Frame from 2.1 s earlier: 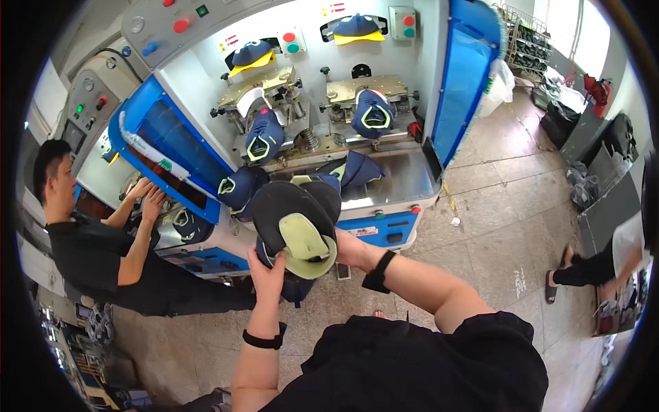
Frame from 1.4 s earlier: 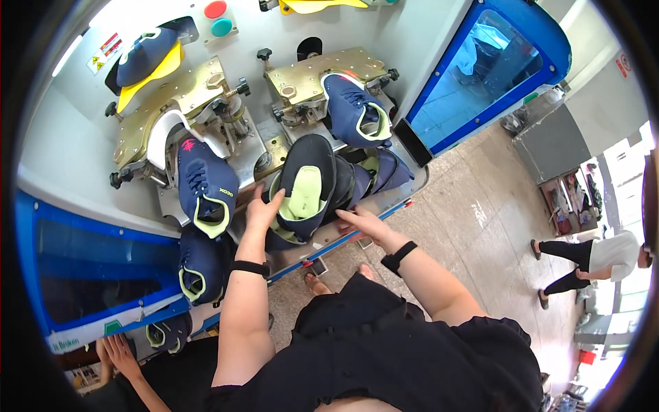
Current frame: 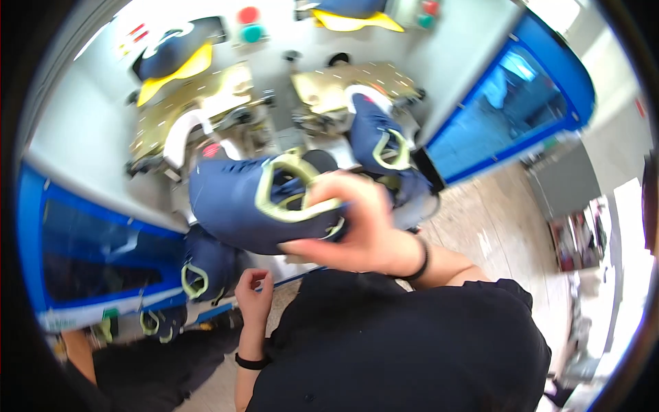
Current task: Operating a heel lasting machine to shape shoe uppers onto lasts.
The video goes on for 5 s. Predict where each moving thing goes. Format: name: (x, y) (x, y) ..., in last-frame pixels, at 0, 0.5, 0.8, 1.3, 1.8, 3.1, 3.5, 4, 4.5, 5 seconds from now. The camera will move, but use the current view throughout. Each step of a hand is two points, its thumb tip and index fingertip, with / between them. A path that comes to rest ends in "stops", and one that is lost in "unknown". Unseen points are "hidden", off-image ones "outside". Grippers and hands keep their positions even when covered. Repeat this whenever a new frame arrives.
navy shoe upper with lime lining: (263, 204) (498, 214) (462, 204) (412, 179) (412, 173) hidden hidden hidden hidden hidden
navy shoe upper with lime lining: (378, 136) (378, 136) (378, 136) (378, 136) (378, 136) (419, 178) stops
navy shoe upper with lime lining: (170, 49) (170, 49) (170, 49) (170, 49) (170, 49) (170, 49) (170, 49) (166, 66) (223, 190) (219, 181)
left hand: (268, 274)/(265, 274) (405, 211)/(413, 189) (384, 213)/(397, 199) (351, 234)/(353, 221) (340, 243)/(342, 236) (351, 237)/(348, 235) (313, 240)/(310, 238) (244, 247)/(254, 240) (216, 232)/(230, 219) (214, 226)/(223, 216)
right hand: (300, 243)/(312, 205) (519, 245)/(516, 244) (473, 228)/(474, 225) (420, 210)/(426, 201) (405, 189)/(415, 169) (427, 205)/(437, 195) (374, 152)/(381, 151) (161, 71)/(175, 46) (229, 250)/(232, 228) (208, 232)/(200, 198)

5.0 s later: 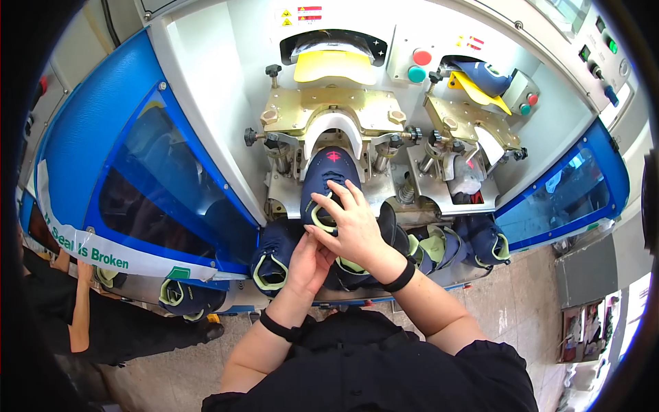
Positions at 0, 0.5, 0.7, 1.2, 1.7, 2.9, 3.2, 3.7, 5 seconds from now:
navy shoe upper with lime lining: (484, 77) (484, 77) (484, 77) (484, 77) (484, 77) (484, 77) (484, 77) (484, 77) (470, 186)
navy shoe upper with lime lining: hidden hidden hidden hidden hidden (324, 166) (332, 67) (333, 52) (333, 52)
left hand: (311, 228)/(322, 221) (308, 227)/(321, 219) (311, 231)/(322, 224) (312, 233)/(322, 230) (307, 230)/(324, 229) (281, 203)/(299, 183) (274, 226)/(293, 211) (292, 239)/(311, 237) (455, 211)/(458, 211)
right hand: (311, 231)/(316, 196) (306, 233)/(314, 196) (306, 235)/(315, 192) (307, 240)/(317, 196) (339, 240)/(348, 219) (381, 247)/(369, 231) (345, 76)/(353, 60) (389, 110)/(389, 99) (473, 221)/(483, 200)

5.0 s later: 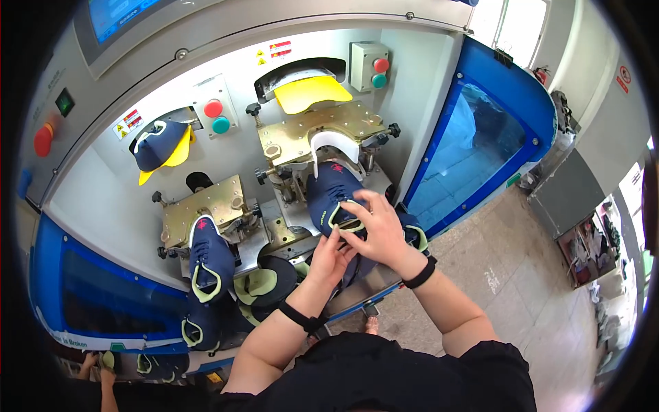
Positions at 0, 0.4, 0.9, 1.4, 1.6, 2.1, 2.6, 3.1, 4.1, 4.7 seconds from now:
navy shoe upper with lime lining: hidden hidden hidden hidden hidden hidden (277, 274) (264, 246) (303, 78) (309, 77)
left hand: (335, 227)/(343, 223) (337, 227)/(342, 223) (338, 225)/(346, 223) (339, 230)/(346, 233) (339, 232)/(345, 238) (344, 247)/(338, 241) (280, 292)/(279, 279) (235, 259)/(239, 243) (226, 297)/(247, 292) (232, 293)/(252, 292)
right hand: (344, 236)/(347, 210) (336, 229)/(335, 202) (335, 226)/(334, 198) (331, 227)/(332, 193) (333, 226)/(332, 193) (335, 222)/(336, 191) (315, 290)/(314, 283) (320, 286)/(313, 267) (316, 77)/(319, 66) (371, 115)/(363, 107)

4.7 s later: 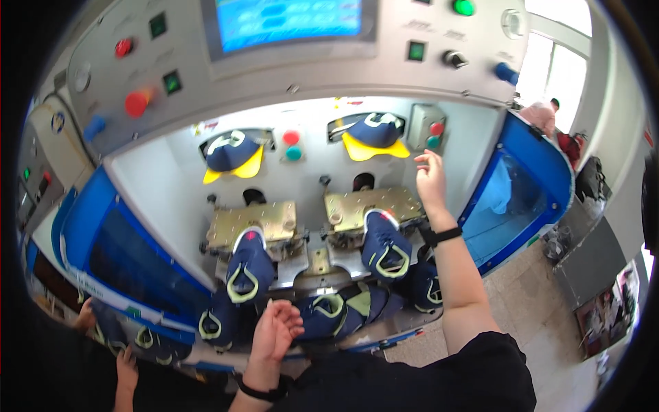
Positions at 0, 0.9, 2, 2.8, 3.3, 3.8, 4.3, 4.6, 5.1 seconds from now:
stack of navy shoe uppers: (321, 315) (300, 322) (318, 317) (294, 307) (282, 321) hidden hidden hidden (323, 314)
left hand: (264, 301)/(284, 305) (267, 335)/(255, 339) (337, 335)/(331, 305) (268, 305)/(273, 281) (264, 317)/(260, 301) (351, 246)/(346, 228) (364, 250)/(362, 239) (330, 262)/(329, 254) (296, 305)/(293, 297)
right hand: (421, 172)/(416, 164) (332, 330)/(321, 305) (357, 315)/(351, 293) (316, 344)/(339, 358) (303, 316)/(312, 328) (317, 315)/(330, 298) (376, 310)/(396, 302) (370, 318)/(392, 303) (546, 339)/(508, 356)

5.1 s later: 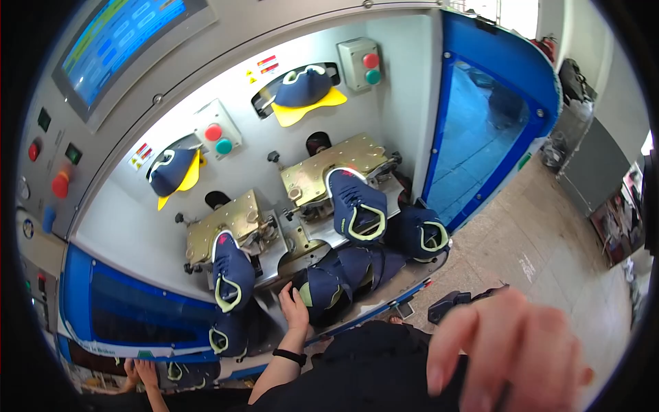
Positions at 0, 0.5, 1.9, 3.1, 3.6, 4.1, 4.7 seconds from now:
navy shoe upper with lime lining: (233, 272) (233, 272) (233, 272) (201, 335) stops
navy shoe upper with lime lining: (172, 169) (172, 169) (172, 169) (172, 169) (170, 173) (230, 282) (226, 270)
left hand: (295, 290)/(290, 283) (302, 314)/(288, 308) (319, 309)/(308, 296) (224, 354)/(205, 347) (225, 344)/(204, 333) (239, 314)/(248, 303) (233, 295)/(243, 290)
right hand: (546, 357)/(479, 389) (598, 350)/(565, 393) outside (215, 296)/(215, 286) (167, 177)/(173, 158) (252, 321)/(248, 313) (232, 305)/(218, 278)

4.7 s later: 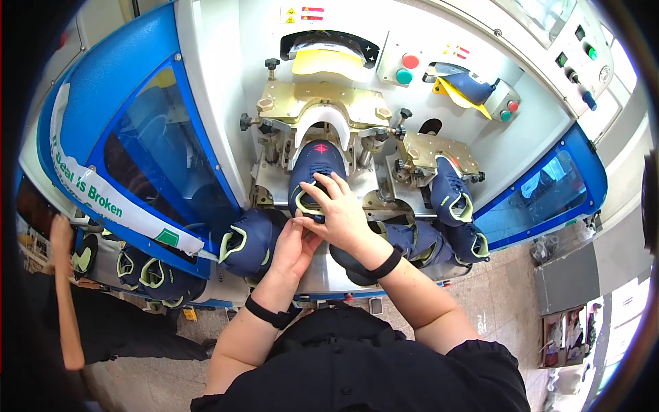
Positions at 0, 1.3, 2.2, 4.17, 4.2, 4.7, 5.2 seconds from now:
navy shoe upper with lime lining: (450, 193) (450, 193) (450, 193) (451, 190) (451, 188) (381, 253) (247, 242)
navy shoe upper with lime lining: hidden hidden (371, 221) (327, 50) stops
left hand: (295, 212)/(306, 211) (289, 218)/(303, 222) (361, 246)/(370, 228) (383, 241)/(389, 246) (385, 242)/(391, 247) (367, 267)/(365, 256) (300, 279)/(301, 275)
right hand: (300, 221)/(304, 183) (301, 211)/(318, 174) (425, 233)/(416, 227) (447, 217)/(457, 210) (449, 212)/(459, 206) (411, 281)/(413, 246) (223, 252)/(222, 235)

